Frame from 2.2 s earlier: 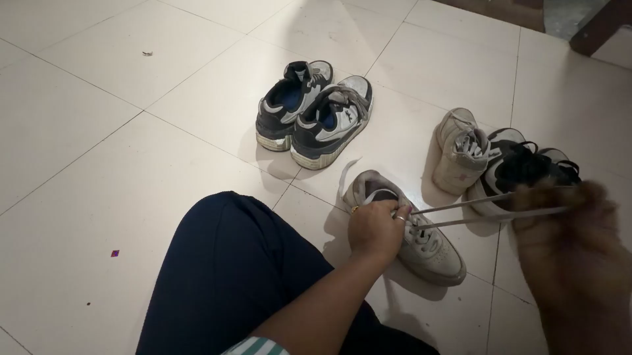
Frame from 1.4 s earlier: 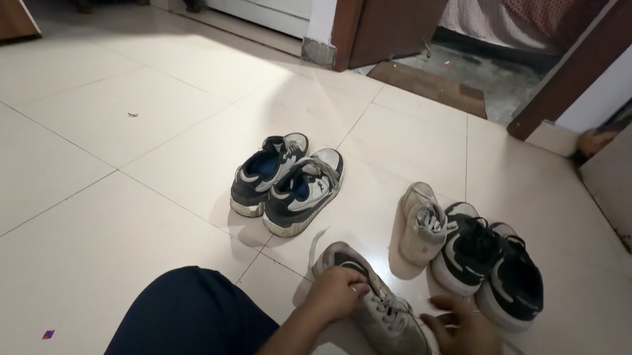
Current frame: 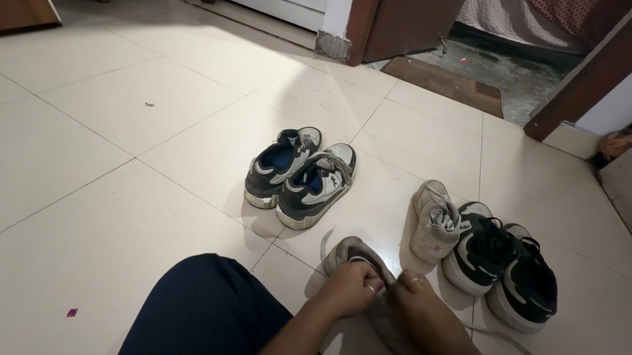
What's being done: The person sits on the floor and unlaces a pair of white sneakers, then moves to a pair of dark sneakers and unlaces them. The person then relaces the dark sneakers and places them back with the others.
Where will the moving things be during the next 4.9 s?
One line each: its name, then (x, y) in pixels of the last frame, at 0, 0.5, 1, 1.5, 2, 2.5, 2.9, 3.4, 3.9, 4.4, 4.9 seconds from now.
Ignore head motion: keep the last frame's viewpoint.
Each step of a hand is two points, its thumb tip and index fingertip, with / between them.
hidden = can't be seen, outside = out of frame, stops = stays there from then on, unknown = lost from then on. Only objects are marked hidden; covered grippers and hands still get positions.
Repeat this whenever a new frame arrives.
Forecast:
off-white sneaker: (380, 301) (379, 298) (382, 312) (383, 315) (383, 313) (387, 315) (390, 312) (387, 300) stops
off-white shoelace: (392, 293) (396, 294) (388, 302) (388, 308) (397, 311) (439, 292) (456, 299) (427, 307) (407, 302) (394, 260) (396, 299)
left hand: (380, 284)/(374, 282) (379, 284)/(372, 281) (381, 289)/(377, 283) (382, 290)/(377, 285) (373, 288)/(371, 287) (372, 290)/(371, 287) (377, 289)/(373, 288) (382, 283)/(386, 280) (387, 303)/(392, 281) (378, 301)/(391, 275) (383, 300)/(394, 284)
right hand: (394, 305)/(391, 297) (400, 296)/(410, 286) (396, 309)/(394, 297) (393, 311)/(397, 319) (422, 315)/(418, 324) (455, 304)/(452, 302) (480, 303)/(486, 294) (433, 311)/(438, 295) (411, 297)/(409, 293) (380, 211)/(384, 202) (402, 298)/(402, 290)

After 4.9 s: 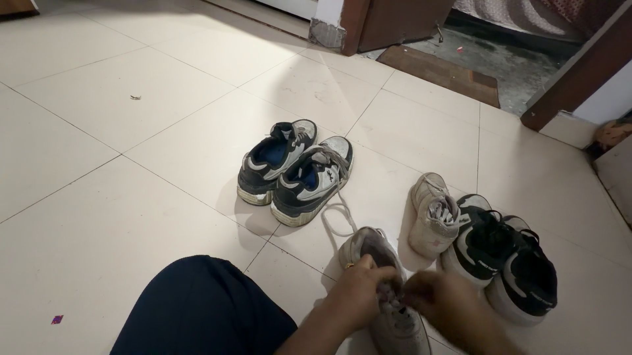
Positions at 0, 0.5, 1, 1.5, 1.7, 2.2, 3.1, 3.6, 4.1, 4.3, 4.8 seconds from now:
off-white sneaker: (390, 298) (393, 311) (389, 313) (387, 317) (390, 321) (394, 316) (385, 301) (391, 301) (390, 295) (389, 299) (388, 309)
off-white shoelace: (398, 299) (398, 301) (392, 301) (391, 318) (391, 318) (391, 312) (405, 328) (457, 312) (425, 318) (407, 313) (401, 311)
left hand: (385, 300)/(396, 284) (386, 305)/(392, 285) (383, 304)/(391, 282) (382, 314)/(378, 283) (388, 319)/(386, 282) (384, 305)/(385, 284) (378, 295)/(375, 275) (379, 295)/(376, 275) (384, 294)/(383, 275) (384, 296)/(388, 277) (405, 293)/(380, 287)
right hand: (404, 298)/(404, 289) (399, 315)/(397, 302) (401, 314)/(394, 309) (403, 316)/(404, 317) (391, 324)/(399, 322) (388, 334)/(389, 327) (423, 347)/outside (489, 297)/(482, 304) (514, 313)/(515, 325) (454, 330)/(452, 314) (398, 306)/(410, 305)

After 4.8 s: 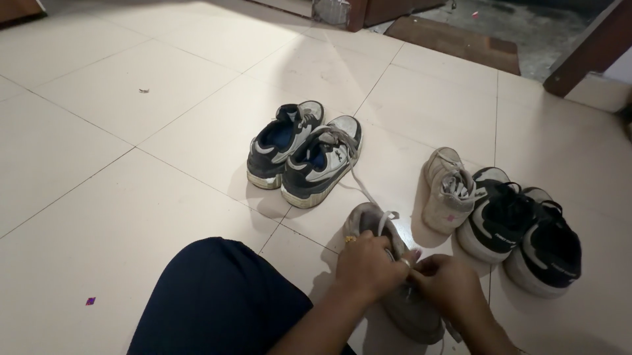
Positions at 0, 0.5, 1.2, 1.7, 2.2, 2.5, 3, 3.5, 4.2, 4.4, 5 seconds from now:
off-white sneaker: (395, 274) (391, 274) (398, 280) (388, 271) (387, 266) (388, 267) (387, 266) (384, 260) (382, 262) (385, 266) (394, 258)
off-white shoelace: (409, 276) (399, 271) (403, 273) (415, 274) (438, 262) (423, 256) (399, 266) (435, 291) (401, 264) (403, 266) (426, 263)
left hand: (412, 258)/(387, 255) (404, 260)/(380, 262) (404, 264)/(390, 260) (400, 250)/(382, 255) (391, 247)/(378, 255) (392, 246)/(375, 254) (391, 246)/(377, 251) (389, 241)/(374, 249) (398, 257)/(382, 245) (393, 263)/(384, 245) (393, 257)/(391, 241)
right hand: (407, 272)/(419, 272) (399, 272)/(411, 275) (404, 269)/(413, 291) (458, 260)/(427, 258) (509, 259)/(499, 244) (479, 257)/(455, 260) (403, 264)/(403, 257) (486, 270)/(495, 268) (394, 287)/(400, 268) (409, 277)/(409, 268) (438, 267)/(442, 264)

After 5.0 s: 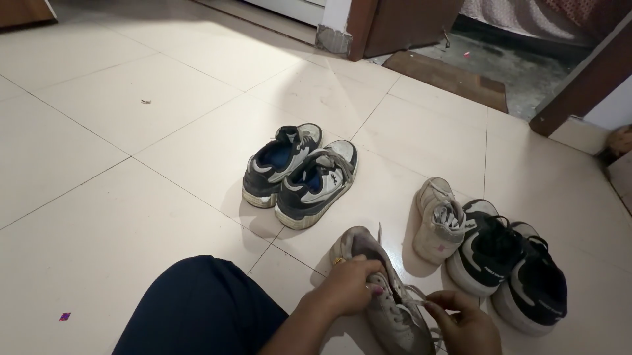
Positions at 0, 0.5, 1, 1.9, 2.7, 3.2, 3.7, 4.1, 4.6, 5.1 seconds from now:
off-white sneaker: (383, 294) (383, 295) (385, 296) (381, 309) (387, 318) (385, 313) (378, 295) stops
off-white shoelace: (415, 301) (409, 310) (436, 295) (403, 301) (398, 318) (393, 329) (397, 302) (406, 310) (425, 316) (431, 308)
left hand: (382, 293)/(380, 276) (379, 293)/(380, 279) (379, 294)/(383, 278) (385, 304)/(389, 299) (383, 308)/(388, 282) (383, 311)/(382, 282) (385, 294)/(375, 277) stops
right hand: (427, 305)/(431, 302) (407, 317)/(415, 311) (468, 284)/(475, 283) (396, 326)/(392, 316) (387, 333)/(396, 334) (394, 347)/(395, 353) (399, 331)/(394, 323) (407, 343)/(415, 349) (449, 325)/(442, 329) (446, 319)/(443, 324)

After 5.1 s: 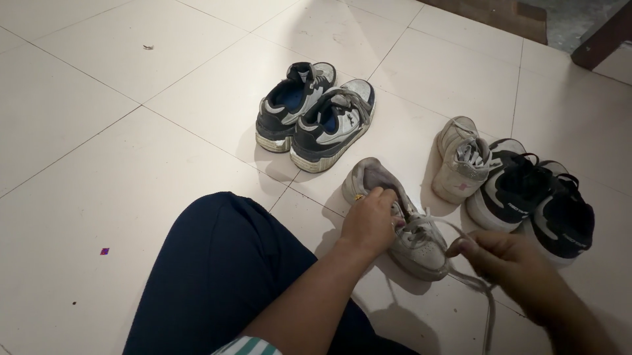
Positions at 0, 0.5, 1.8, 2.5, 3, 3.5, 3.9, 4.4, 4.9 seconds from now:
off-white shoelace: (449, 237) (414, 226) (414, 228) (420, 233) (409, 227) (416, 225) (420, 217) (416, 221) (417, 224)
left hand: (401, 221)/(392, 206) (399, 221)/(408, 215) (407, 209)/(394, 203) (412, 236)/(405, 226) (405, 209)/(398, 206) (401, 238)/(397, 231) (406, 228)/(404, 220) (407, 229)/(400, 223) (421, 235)/(409, 236)
right hand: (465, 246)/(460, 251) (397, 242)/(414, 225) (410, 243)/(420, 224) (425, 235)/(418, 242) (405, 245)/(404, 229) (404, 248)/(405, 217) (399, 248)/(412, 216) stops

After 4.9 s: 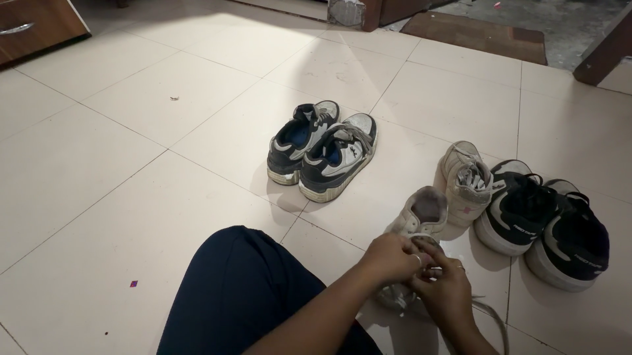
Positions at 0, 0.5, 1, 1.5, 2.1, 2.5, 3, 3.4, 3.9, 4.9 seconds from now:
off-white shoelace: (423, 251) (422, 259) (417, 262) (388, 230) (406, 238) (405, 237) (409, 240) (410, 245) (410, 245) (439, 251)
left hand: (427, 263)/(416, 264) (430, 276)/(423, 272) (449, 256)/(453, 272) (361, 206)/(369, 213) (397, 256)/(403, 247) (404, 261)/(400, 253) (408, 251)/(410, 244) (407, 260)/(401, 250) (414, 243)/(413, 244) (395, 262)/(396, 244)
right hand: (404, 277)/(417, 245) (413, 278)/(424, 246) (414, 271)/(423, 255) (392, 270)/(410, 238) (393, 270)/(411, 233) (401, 270)/(413, 234) (400, 269)/(415, 235) (401, 271)/(414, 236) (392, 268)/(419, 235) (485, 246)/(474, 252)

